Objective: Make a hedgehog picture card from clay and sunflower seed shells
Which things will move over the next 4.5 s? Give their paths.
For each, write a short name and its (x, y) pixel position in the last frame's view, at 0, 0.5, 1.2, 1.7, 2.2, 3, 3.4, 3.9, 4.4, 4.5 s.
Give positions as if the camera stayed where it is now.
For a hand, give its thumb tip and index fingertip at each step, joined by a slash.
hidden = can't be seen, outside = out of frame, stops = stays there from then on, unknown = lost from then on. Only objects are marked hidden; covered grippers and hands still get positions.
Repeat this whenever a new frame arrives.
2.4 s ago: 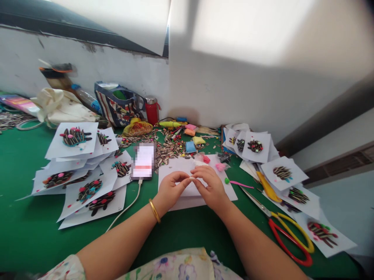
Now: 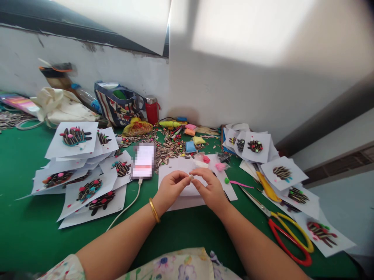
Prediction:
small white clay piece: (192, 178) (191, 177) (191, 178) (192, 179) (190, 180) (190, 179) (191, 179) (192, 178) (197, 169) (201, 166)
left hand: (191, 178)/(191, 180) (191, 178)/(191, 176) (190, 179)/(191, 172) (192, 181)/(193, 178) (192, 178)/(191, 181) (191, 177)/(193, 180) (193, 180)/(192, 182) (194, 180)/(192, 182) (190, 179)/(192, 175) (188, 181)/(192, 177)
right hand: (194, 180)/(191, 175) (193, 180)/(189, 178) (193, 180)/(192, 181) (193, 179)/(193, 180) (190, 184)/(187, 175) (193, 180)/(190, 177) (195, 179)/(192, 177) (196, 178)/(192, 178) (200, 172)/(199, 173) (205, 169)/(204, 168)

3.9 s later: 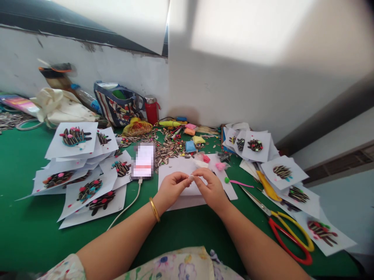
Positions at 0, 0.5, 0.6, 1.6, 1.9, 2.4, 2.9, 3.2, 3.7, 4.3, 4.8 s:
small white clay piece: (192, 177) (197, 169) (201, 165) (187, 184) stops
left hand: (194, 179)/(192, 181) (190, 178)/(192, 175) (188, 180)/(192, 176) (187, 190)/(186, 182) (187, 190)/(186, 182) (185, 192)/(187, 183) stops
right hand: (195, 177)/(192, 178) (200, 172)/(199, 172) (205, 169)/(204, 167) (190, 183)/(188, 184) (190, 183)/(188, 181) (195, 178)/(192, 177) (199, 180)/(193, 175) (197, 183)/(190, 177) (197, 185)/(188, 180) stops

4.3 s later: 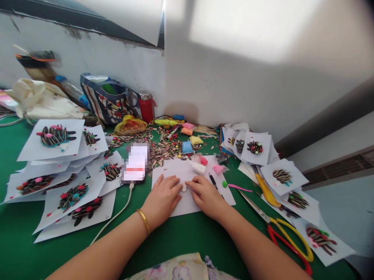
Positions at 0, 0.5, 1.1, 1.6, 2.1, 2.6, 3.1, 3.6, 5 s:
right hand: (194, 191)/(184, 184) (194, 192)/(184, 186) (193, 192)/(183, 184) (195, 191)/(184, 183) (196, 191)/(184, 185) (196, 191)/(185, 184) (195, 193)/(184, 187) (196, 195)/(183, 187) (197, 198)/(184, 192)

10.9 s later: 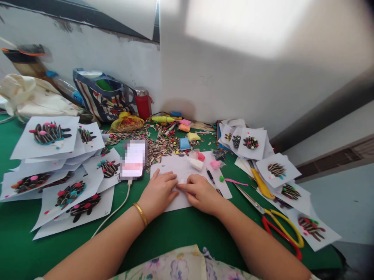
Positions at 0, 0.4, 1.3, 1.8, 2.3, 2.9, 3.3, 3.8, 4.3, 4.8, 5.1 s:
pink sculpting tool: (237, 182) (237, 182) (237, 182) (237, 182) (237, 182) (237, 182) (237, 182) (228, 178) (225, 176) (223, 173) (221, 161)
right hand: (188, 193)/(178, 186) (191, 191)/(181, 186) (194, 184)/(184, 178) (193, 186)/(182, 180) (192, 188)/(183, 184) (191, 191)/(182, 187) (209, 176)/(205, 176) (228, 178)/(230, 179) (232, 162)/(229, 160) (231, 172)/(231, 173) (226, 164)/(223, 157)

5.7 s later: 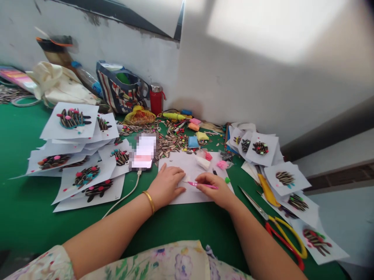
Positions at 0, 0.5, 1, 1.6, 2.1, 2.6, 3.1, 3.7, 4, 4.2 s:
pink sculpting tool: (203, 185) (198, 196) (198, 189) (197, 187) (198, 189) (199, 188) (199, 186) (201, 186) stops
right hand: (197, 185)/(195, 183) (191, 197)/(187, 195) (195, 189)/(191, 188) (193, 187)/(192, 188) (192, 187)/(194, 191) (192, 186)/(194, 190) (192, 186)/(194, 190) (195, 186)/(197, 189) stops

